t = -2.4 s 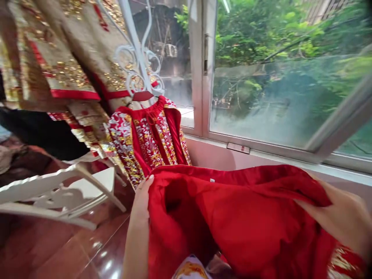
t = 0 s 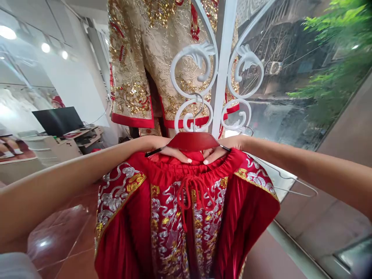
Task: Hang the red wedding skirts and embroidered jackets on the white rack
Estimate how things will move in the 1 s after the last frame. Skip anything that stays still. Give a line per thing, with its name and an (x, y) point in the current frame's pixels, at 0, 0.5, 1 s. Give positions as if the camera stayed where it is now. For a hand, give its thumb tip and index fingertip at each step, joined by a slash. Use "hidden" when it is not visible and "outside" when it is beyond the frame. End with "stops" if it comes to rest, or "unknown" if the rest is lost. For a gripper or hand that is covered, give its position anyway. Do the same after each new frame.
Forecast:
red embroidered jacket: (186, 159) (135, 145) (104, 190)
left hand: (194, 161)/(188, 163) (134, 137)/(133, 129) (111, 148)/(109, 147)
right hand: (211, 167)/(203, 163) (227, 144)/(231, 149) (255, 132)/(257, 141)

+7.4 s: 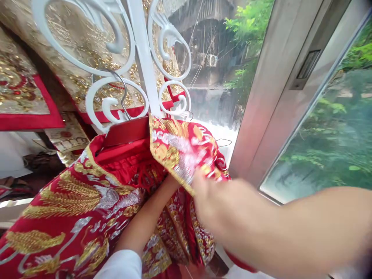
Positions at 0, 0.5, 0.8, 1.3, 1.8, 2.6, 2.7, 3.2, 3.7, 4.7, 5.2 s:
red embroidered jacket: (134, 194) (142, 199) (149, 199) (144, 212) (141, 216) (149, 212) (147, 212) (143, 203) (144, 194) (161, 207) (153, 196)
right hand: (199, 184)/(188, 169) (219, 163)/(216, 161) (225, 170)/(224, 177) (190, 146)/(187, 135) (194, 142)/(187, 145) (162, 134)/(178, 136) (161, 131)/(177, 135) (155, 124)/(171, 131) (155, 200)/(172, 171) (158, 207)/(168, 215) (162, 220)/(161, 212)

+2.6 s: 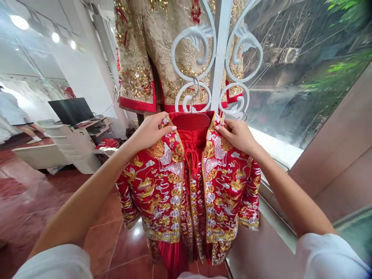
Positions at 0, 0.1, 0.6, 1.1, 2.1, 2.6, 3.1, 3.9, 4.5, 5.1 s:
red embroidered jacket: (191, 182) (191, 180) (190, 173) (190, 168) (198, 185) (192, 176) (196, 160) (187, 166) (187, 168) (188, 170)
right hand: (215, 126)/(228, 132) (215, 124)/(228, 130) (213, 117)/(224, 125) (196, 177)/(214, 160) (197, 182)/(203, 193) (195, 196)/(195, 190) (208, 233)/(216, 227) (212, 270)/(214, 265) outside/(217, 276) outside

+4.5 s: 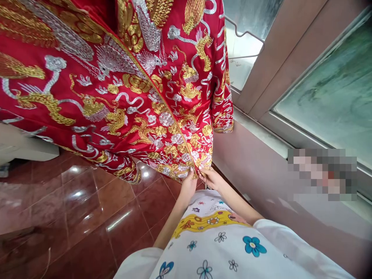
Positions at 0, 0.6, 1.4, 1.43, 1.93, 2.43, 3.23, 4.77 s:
red embroidered jacket: (142, 93) (142, 93) (142, 93) (142, 93) (145, 99) (144, 92) (144, 95) (109, 86)
left hand: (193, 167)/(194, 162) (192, 167)/(189, 160) (192, 169)/(186, 163) (192, 169)/(186, 163) (190, 169)/(186, 164) (187, 166)/(181, 162) (181, 149)/(183, 151) outside/(18, 42)
right hand: (198, 169)/(199, 164) (196, 169)/(198, 166) (194, 165)/(196, 164) (194, 164)/(197, 164) (191, 168)/(194, 172) (184, 160)/(187, 164) (166, 133)/(170, 141) outside

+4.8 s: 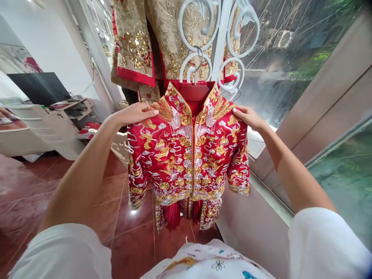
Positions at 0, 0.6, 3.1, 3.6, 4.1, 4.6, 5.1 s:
red embroidered jacket: (191, 147) (193, 144) (202, 188) (202, 188) hidden hidden hidden
red skirt with silver and gold embroidered panels: (187, 213) (186, 211) (199, 222) (199, 222) hidden hidden hidden
red wooden clip hanger: (194, 93) (200, 88) (199, 168) (199, 168) hidden hidden hidden
white wire hanger: (255, 133) hidden (189, 98) hidden hidden hidden hidden
left hand: (158, 114)/(155, 116) (153, 111)/(142, 118) (136, 97)/(141, 103) unknown
right hand: (232, 111)/(231, 115) (239, 114)/(252, 120) (236, 87)/(236, 100) (240, 153)/(249, 143) unknown

